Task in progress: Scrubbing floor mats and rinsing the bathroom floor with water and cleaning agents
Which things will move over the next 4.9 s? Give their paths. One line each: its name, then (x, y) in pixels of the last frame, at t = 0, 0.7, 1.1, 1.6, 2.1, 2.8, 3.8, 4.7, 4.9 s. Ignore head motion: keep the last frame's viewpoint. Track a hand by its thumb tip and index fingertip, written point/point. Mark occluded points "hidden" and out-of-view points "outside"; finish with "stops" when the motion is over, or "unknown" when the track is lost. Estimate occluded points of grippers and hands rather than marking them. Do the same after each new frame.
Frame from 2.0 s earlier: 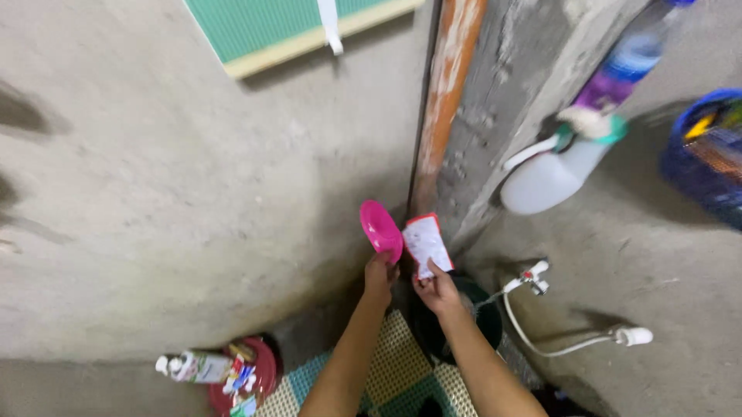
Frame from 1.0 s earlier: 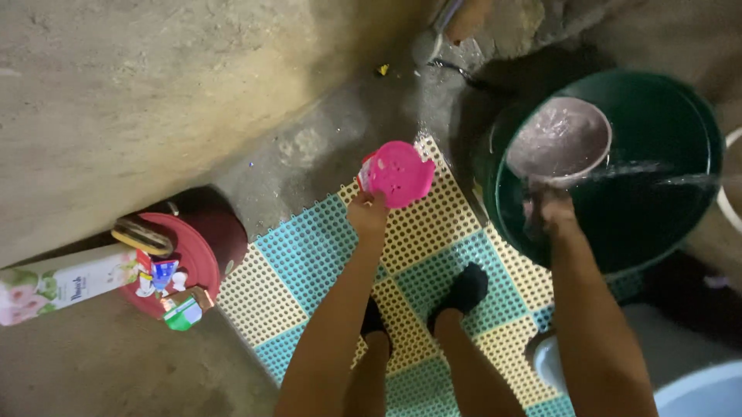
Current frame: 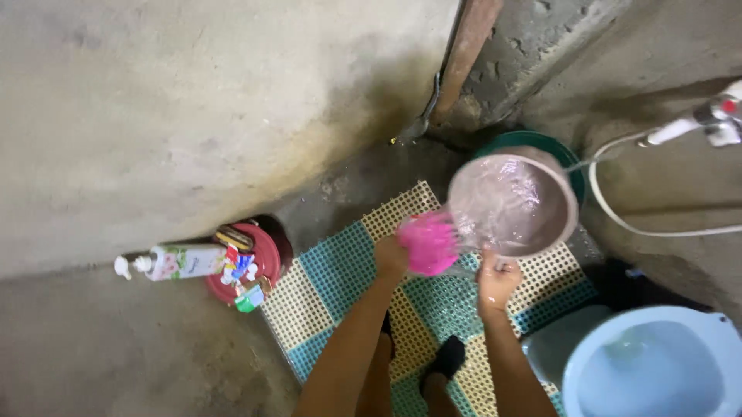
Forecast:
pink cat-face soap dish: (428, 243) (385, 300) (379, 315) (357, 262) (330, 178) outside (418, 212) stops
red-edged detergent sachet: (405, 228) hidden hidden (334, 242) (285, 174) outside outside (378, 175) (382, 187)
grey-pink plastic water dipper: (511, 205) (435, 257) (419, 258) (527, 213) (507, 185) stops
left hand: (405, 242)/(399, 253) (368, 296)/(358, 274) (369, 288)/(364, 284) (334, 264)/(326, 267) (323, 213)/(334, 222) (384, 18)/(377, 16) outside (374, 195)/(376, 192) (379, 206)/(380, 200)
right hand: (486, 246)/(485, 259) (440, 328)/(444, 325) (422, 330)/(430, 327) (495, 256)/(538, 255) (360, 211)/(366, 202) outside outside (416, 210)/(418, 202) (410, 230)/(419, 217)

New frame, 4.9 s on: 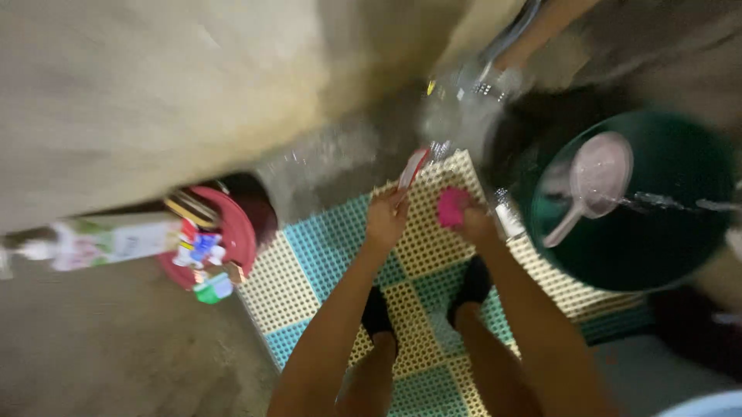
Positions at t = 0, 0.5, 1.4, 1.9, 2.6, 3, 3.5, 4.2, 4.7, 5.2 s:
red-edged detergent sachet: (413, 169) (399, 192) hidden hidden hidden hidden hidden hidden hidden hidden
left hand: (404, 199)/(406, 190) (400, 221)/(397, 207) unknown
right hand: (442, 236)/(456, 215) (434, 227)/(456, 194) unknown

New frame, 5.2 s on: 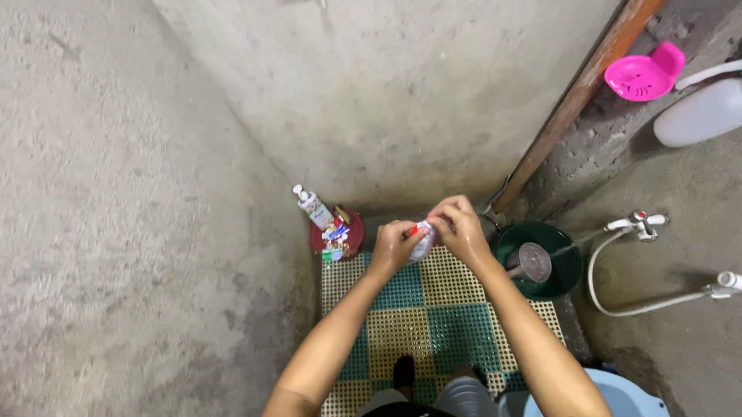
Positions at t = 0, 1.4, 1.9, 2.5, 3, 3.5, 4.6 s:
red-edged detergent sachet: (421, 240) (442, 283) (430, 265) (451, 241) (499, 259) (563, 310) (686, 386)
left hand: (427, 233)/(421, 227) (437, 278)/(438, 279) (425, 261)/(430, 259) (440, 234)/(446, 234) (490, 247)/(489, 249) (569, 304)/(565, 302) (691, 375)/(680, 369)
right hand: (430, 220)/(434, 216) (445, 275)/(449, 272) (435, 269)/(431, 261) (458, 240)/(452, 237) (507, 258)/(511, 257) (572, 308)/(575, 311) (706, 406)/(711, 403)

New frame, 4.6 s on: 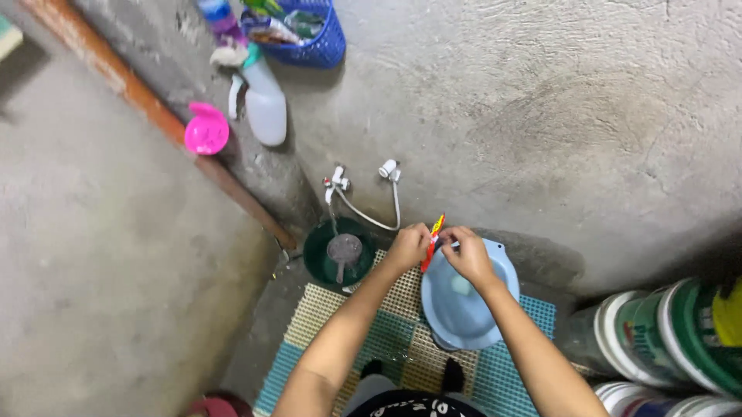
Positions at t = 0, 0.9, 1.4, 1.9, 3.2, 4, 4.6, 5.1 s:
red-edged detergent sachet: (432, 243) (417, 261) (465, 266) (485, 258) (488, 280) (374, 281) (358, 293) (484, 302)
left hand: (428, 234)/(424, 236) (421, 245)/(427, 243) (461, 233)/(466, 233) (485, 237)/(489, 235) (483, 282)/(484, 278) (353, 281)/(368, 275) (350, 276)/(352, 280) (387, 294)/(391, 298)
right hand: (444, 244)/(443, 239) (428, 253)/(429, 250) (472, 243)/(472, 245) (499, 244)/(502, 242) (501, 283)/(503, 274) (386, 280)/(378, 274) (360, 279)/(352, 283) (492, 307)/(508, 296)

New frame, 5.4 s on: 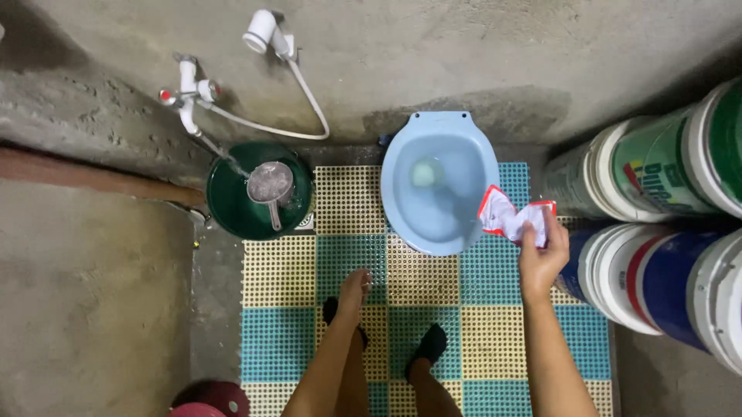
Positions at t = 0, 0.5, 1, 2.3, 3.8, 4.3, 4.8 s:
red-edged detergent sachet: (516, 218) (505, 218) (493, 91) (288, 337) (254, 306) (271, 334) (267, 388)
grey-pink plastic water dipper: (269, 183) (269, 183) (269, 183) (269, 183) (282, 169) (266, 186) (229, 320)
left hand: (361, 272)/(368, 272) (360, 302)/(371, 312) (342, 284)/(345, 298) (362, 385)/(366, 376) (262, 297)/(257, 293) (278, 322)/(273, 324) (273, 380)/(262, 387)
right hand: (524, 228)/(540, 210) (526, 225)/(537, 206) (506, 100)/(516, 82) (297, 336)/(300, 326) (288, 184)/(291, 190) (303, 190)/(316, 185) (285, 316)/(287, 307)

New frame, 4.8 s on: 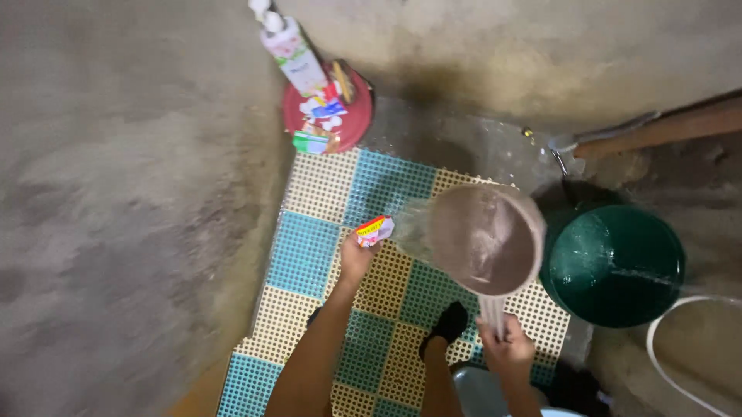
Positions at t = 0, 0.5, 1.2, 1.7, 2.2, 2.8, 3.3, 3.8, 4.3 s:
red-edged detergent sachet: (374, 231) (314, 236) (300, 247) (294, 254) (285, 249) (291, 239) (308, 253) (305, 241) (289, 239)
grey-pink plastic water dipper: (486, 239) (366, 208) (330, 210) (319, 216) (303, 220) (292, 206) (304, 196) (297, 200) (283, 204)
left hand: (382, 241)/(376, 225) (322, 241)/(322, 237) (307, 256)/(309, 254) (306, 261)/(305, 253) (301, 258)/(299, 247) (281, 231)/(297, 234) (313, 253)/(313, 248) (309, 243)/(312, 241) (306, 245)/(306, 237)
right hand: (481, 321)/(489, 324) (383, 304)/(396, 299) (356, 305)/(371, 292) (349, 311)/(363, 300) (340, 312)/(355, 305) (326, 301)/(341, 288) (336, 296)/(354, 287) (334, 300)/(347, 290) (333, 299)/(342, 294)

